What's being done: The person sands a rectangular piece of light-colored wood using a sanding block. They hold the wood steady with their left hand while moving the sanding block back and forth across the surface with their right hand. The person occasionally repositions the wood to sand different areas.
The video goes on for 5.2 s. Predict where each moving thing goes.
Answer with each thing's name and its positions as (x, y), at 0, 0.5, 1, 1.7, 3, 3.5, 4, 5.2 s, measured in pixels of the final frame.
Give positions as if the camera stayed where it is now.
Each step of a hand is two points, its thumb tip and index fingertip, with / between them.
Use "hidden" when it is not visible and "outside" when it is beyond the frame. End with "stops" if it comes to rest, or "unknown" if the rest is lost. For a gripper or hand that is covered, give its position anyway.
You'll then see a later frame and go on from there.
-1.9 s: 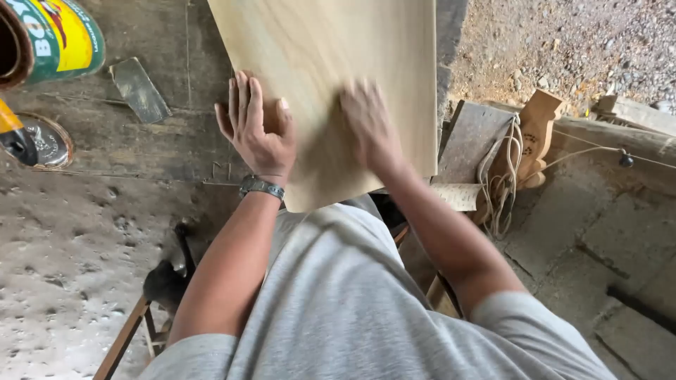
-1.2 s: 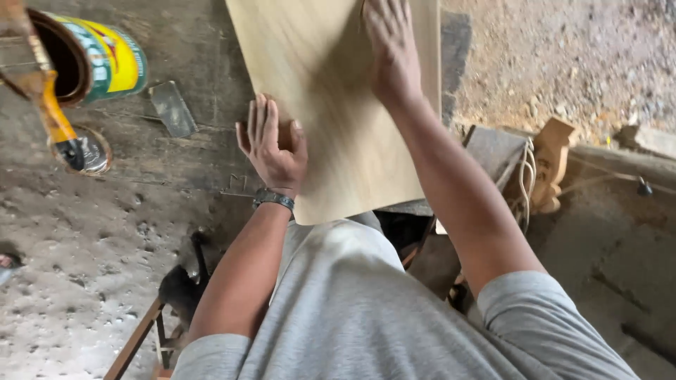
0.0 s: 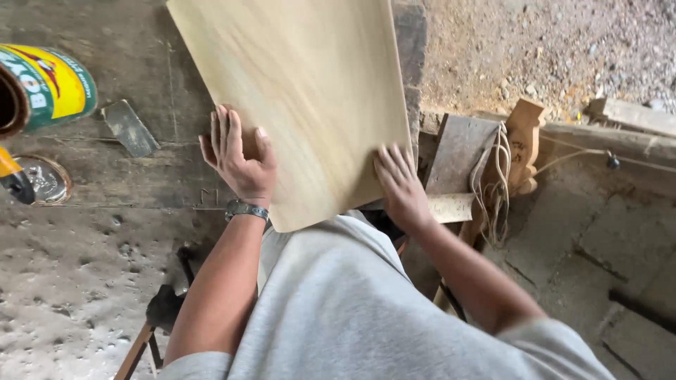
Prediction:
light-colored wooden board: (301, 95) (306, 92) (308, 94) (311, 98) hidden (299, 105) hidden (315, 138)
reddish-brown sandpaper block: (389, 167) (430, 181) (468, 194) (457, 190) (467, 196) (478, 203) (482, 206) (457, 203)
left hand: (257, 131)/(232, 114) (316, 188)/(316, 157) unknown
right hand: (385, 172)/(372, 151) (407, 0)/outside (483, 188)/(471, 180) (470, 179)/(462, 176) (472, 196)/(470, 193) (486, 202)/(485, 199) (493, 205)/(492, 202) (444, 199)/(451, 205)

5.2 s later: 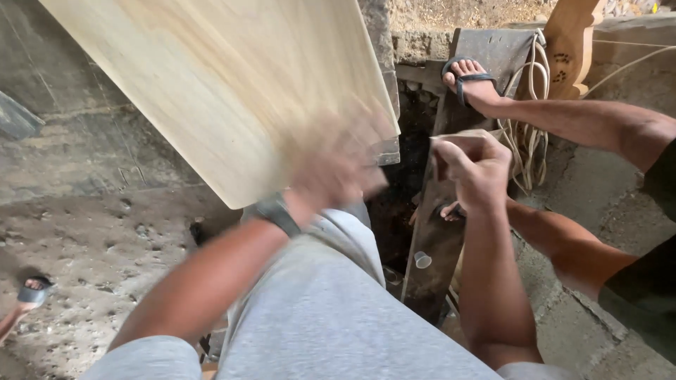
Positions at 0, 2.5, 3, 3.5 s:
light-colored wooden board: (238, 74) hidden (263, 83) (255, 91)
reddish-brown sandpaper block: (456, 146) (407, 131) (466, 140) (400, 120)
right hand: (437, 143)/(448, 150) (382, 131)/(415, 119) (457, 134)/(460, 132) (378, 115)/(383, 117)

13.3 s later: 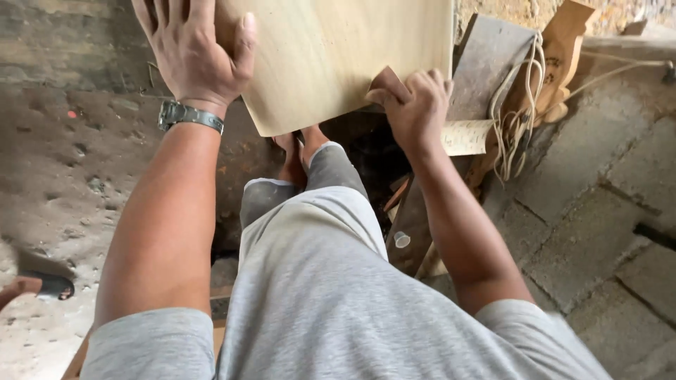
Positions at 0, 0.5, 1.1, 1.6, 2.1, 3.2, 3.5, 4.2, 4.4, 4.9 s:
light-colored wooden board: (327, 47) (328, 42) (328, 35) (321, 19) hidden outside outside outside outside (335, 20)
reddish-brown sandpaper block: (390, 87) (392, 24) (418, 73) (421, 14) (573, 104) (524, 112) (530, 117) outside (475, 61) outside
right hand: (371, 82)/(405, 93) (378, 42)/(402, 41) (398, 66)/(430, 82) (404, 29)/(429, 31) (572, 81)/(561, 93) (510, 103)/(505, 112) (519, 107)/(511, 115) outside (450, 52)/(462, 58) (454, 2)/outside

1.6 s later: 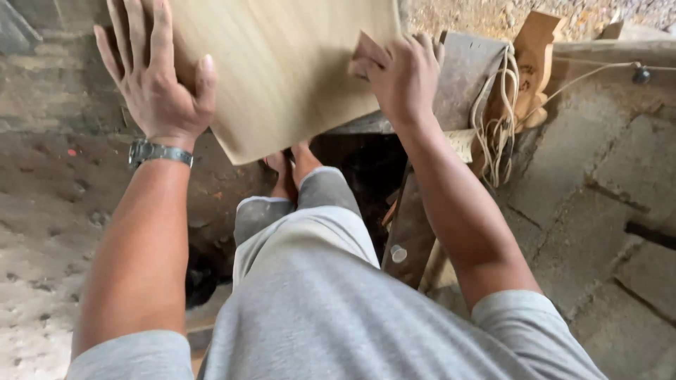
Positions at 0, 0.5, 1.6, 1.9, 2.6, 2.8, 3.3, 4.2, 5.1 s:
light-colored wooden board: (280, 63) hidden (280, 44) (294, 38) (297, 45) (293, 46) (292, 64) (288, 45) (277, 21)
reddish-brown sandpaper block: (372, 53) (520, 124) (482, 133) (486, 138) (424, 13) (426, 91) (395, 39) (404, 46) (423, 76)
right hand: (358, 67)/(381, 67) (516, 104)/(509, 115) (468, 126)/(464, 134) (475, 129)/(469, 137) (394, 30)/(411, 35) (402, 85)/(414, 89) (399, 41)/(425, 34) (374, 53)/(412, 51) (394, 71)/(417, 67)

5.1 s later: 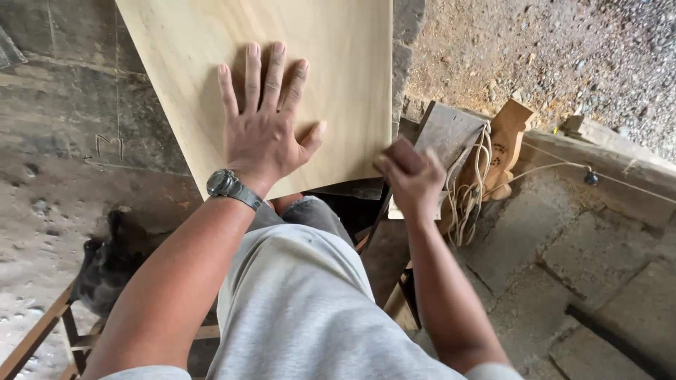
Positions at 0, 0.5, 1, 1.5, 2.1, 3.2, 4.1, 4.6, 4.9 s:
light-colored wooden board: (275, 84) (272, 79) (272, 67) (272, 23) (254, 1) outside (260, 20) (265, 22) (261, 19)
reddish-brown sandpaper block: (405, 157) (529, 95) (498, 163) (473, 148) outside outside outside outside outside
left hand: (321, 123)/(304, 58) (406, 210)/(413, 154) (402, 98)/(385, 27) outside outside outside (246, 9)/outside (247, 13)/outside (245, 9)/outside
right hand: (379, 148)/(400, 147) (543, 92)/(550, 91) (505, 174)/(512, 152) (462, 155)/(461, 137) outside outside outside outside outside

